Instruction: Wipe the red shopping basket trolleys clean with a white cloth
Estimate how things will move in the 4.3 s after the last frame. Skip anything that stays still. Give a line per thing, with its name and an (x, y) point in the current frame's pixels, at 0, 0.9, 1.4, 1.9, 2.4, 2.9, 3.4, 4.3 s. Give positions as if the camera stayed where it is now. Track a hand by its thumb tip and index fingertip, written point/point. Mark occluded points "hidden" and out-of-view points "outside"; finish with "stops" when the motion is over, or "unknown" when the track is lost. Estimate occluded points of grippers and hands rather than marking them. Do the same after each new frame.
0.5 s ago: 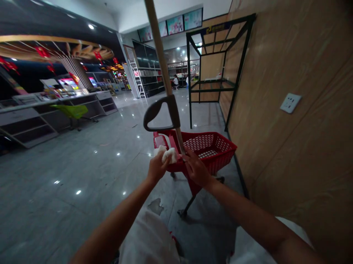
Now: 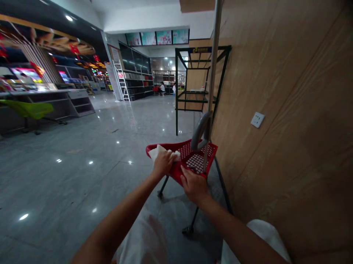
red shopping basket trolley: (188, 159) (199, 158) (197, 154) (199, 151) (199, 151) (201, 152) (199, 155) (197, 155)
white cloth: (161, 153) (188, 154) (191, 153) (194, 152) (192, 150) (185, 154) (177, 155) (197, 163)
left hand: (174, 156)/(176, 154) (195, 158)/(194, 155) (194, 159)/(193, 156) (200, 162)/(198, 154) (202, 161)/(202, 149) (190, 164)/(194, 156) (176, 157)/(177, 155) (193, 164)/(194, 162)
right hand: (182, 176)/(180, 167) (213, 170)/(210, 171) (219, 167)/(212, 165) (205, 158)/(203, 151) (207, 159)/(204, 154) (212, 161)/(207, 155) (217, 156)/(210, 157) (213, 171)/(207, 174)

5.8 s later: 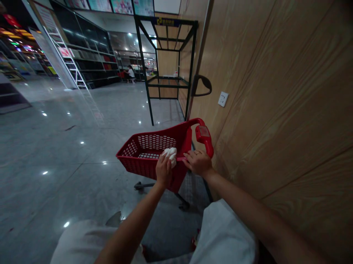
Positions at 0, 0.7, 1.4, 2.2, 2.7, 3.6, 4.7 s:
white cloth: (170, 155) (174, 159) (164, 160) (143, 166) (159, 159) (142, 183) (158, 177)
left hand: (169, 160)/(173, 153) (173, 159)/(172, 156) (167, 163)/(167, 156) (146, 171)/(148, 163) (163, 163)/(163, 155) (141, 187)/(146, 175) (161, 183)/(164, 173)
right hand: (183, 160)/(183, 155) (186, 153)/(190, 154) (190, 151)/(193, 154) (195, 147)/(196, 149) (168, 167)/(163, 159) (167, 175)/(156, 165) (172, 185)/(168, 171)

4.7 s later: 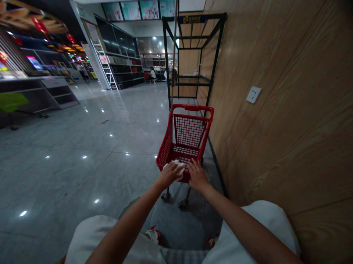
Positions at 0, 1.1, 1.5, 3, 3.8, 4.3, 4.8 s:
red shopping basket trolley: (185, 143) (185, 150) (183, 156) (184, 153) stops
white cloth: (178, 169) (181, 179) (174, 185) (184, 186) (177, 185) (188, 184) (186, 180)
left hand: (180, 174)/(184, 166) (183, 179)/(181, 175) (176, 183)/(175, 177) (183, 189)/(186, 179) (178, 189)/(182, 180) (186, 190)/(194, 182) (186, 190)/(194, 181)
right hand: (191, 178)/(187, 165) (187, 171)/(192, 174) (195, 178)/(194, 175) (203, 191)/(195, 178) (200, 195)/(196, 178) (201, 200)/(196, 177) (203, 200)/(198, 176)

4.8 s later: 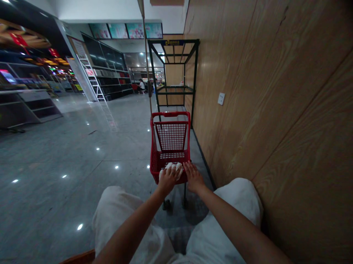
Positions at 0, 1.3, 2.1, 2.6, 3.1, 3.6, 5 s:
red shopping basket trolley: (171, 147) (173, 146) (169, 145) (167, 148) (161, 149) (158, 152) (151, 157)
white cloth: (174, 169) (163, 170) (165, 160) (168, 161) (157, 157) (172, 165) (168, 167)
left hand: (175, 176)/(181, 168) (171, 174)/(175, 166) (170, 167)/(174, 161) (168, 167)/(174, 162) (167, 165)/(172, 156) (172, 167)/(174, 158) (171, 168)/(169, 160)
right hand: (190, 184)/(185, 165) (179, 187)/(176, 168) (184, 179)/(178, 165) (189, 182)/(178, 170) (182, 178)/(181, 163) (187, 177)/(183, 162) (185, 182)/(183, 162)

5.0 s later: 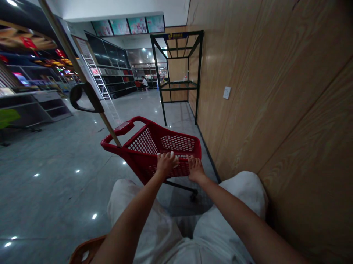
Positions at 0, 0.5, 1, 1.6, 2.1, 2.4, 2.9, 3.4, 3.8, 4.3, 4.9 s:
red shopping basket trolley: (157, 151) (156, 152) (155, 151) (153, 153) (154, 150) (159, 142) (164, 137) stops
white cloth: (174, 160) (169, 160) (168, 160) (182, 162) (168, 161) (172, 152) (164, 147) (163, 146) (173, 144) (164, 147) (147, 146)
left hand: (176, 161)/(174, 154) (171, 161)/(171, 154) (167, 161)/(170, 155) (182, 164)/(182, 155) (169, 161)/(168, 155) (175, 152)/(173, 147) (165, 147)/(166, 142) (164, 148)/(166, 143) (180, 150)/(178, 143) (167, 147)/(165, 145) (151, 143)/(151, 142)
right hand: (190, 174)/(188, 156) (191, 175)/(188, 157) (191, 174)/(188, 157) (189, 163)/(188, 162) (182, 161)/(182, 161) (181, 152)/(182, 152) (183, 148)/(178, 144) stops

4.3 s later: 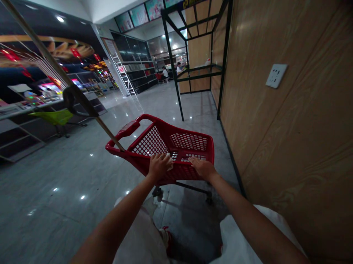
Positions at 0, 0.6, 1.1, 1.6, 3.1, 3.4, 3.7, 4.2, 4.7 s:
red shopping basket trolley: (165, 150) (167, 150) (168, 149) (165, 149) (170, 147) (173, 146) (176, 147) (190, 143) (201, 138)
white cloth: (169, 161) (149, 159) (175, 161) (176, 162) (132, 149) (131, 147) (129, 144) (168, 155) (170, 132)
left hand: (172, 163)/(171, 158) (153, 156)/(153, 153) (174, 161)/(176, 157) (178, 160)/(178, 156) (123, 158)/(131, 151) unknown
right hand: (193, 165)/(188, 160) (193, 163)/(189, 157) (193, 162)/(188, 157) (192, 164)/(188, 159) (198, 154)/(193, 152) (203, 148)/(202, 145) (192, 154)/(190, 144) (178, 164)/(174, 150) (180, 150)/(182, 140)

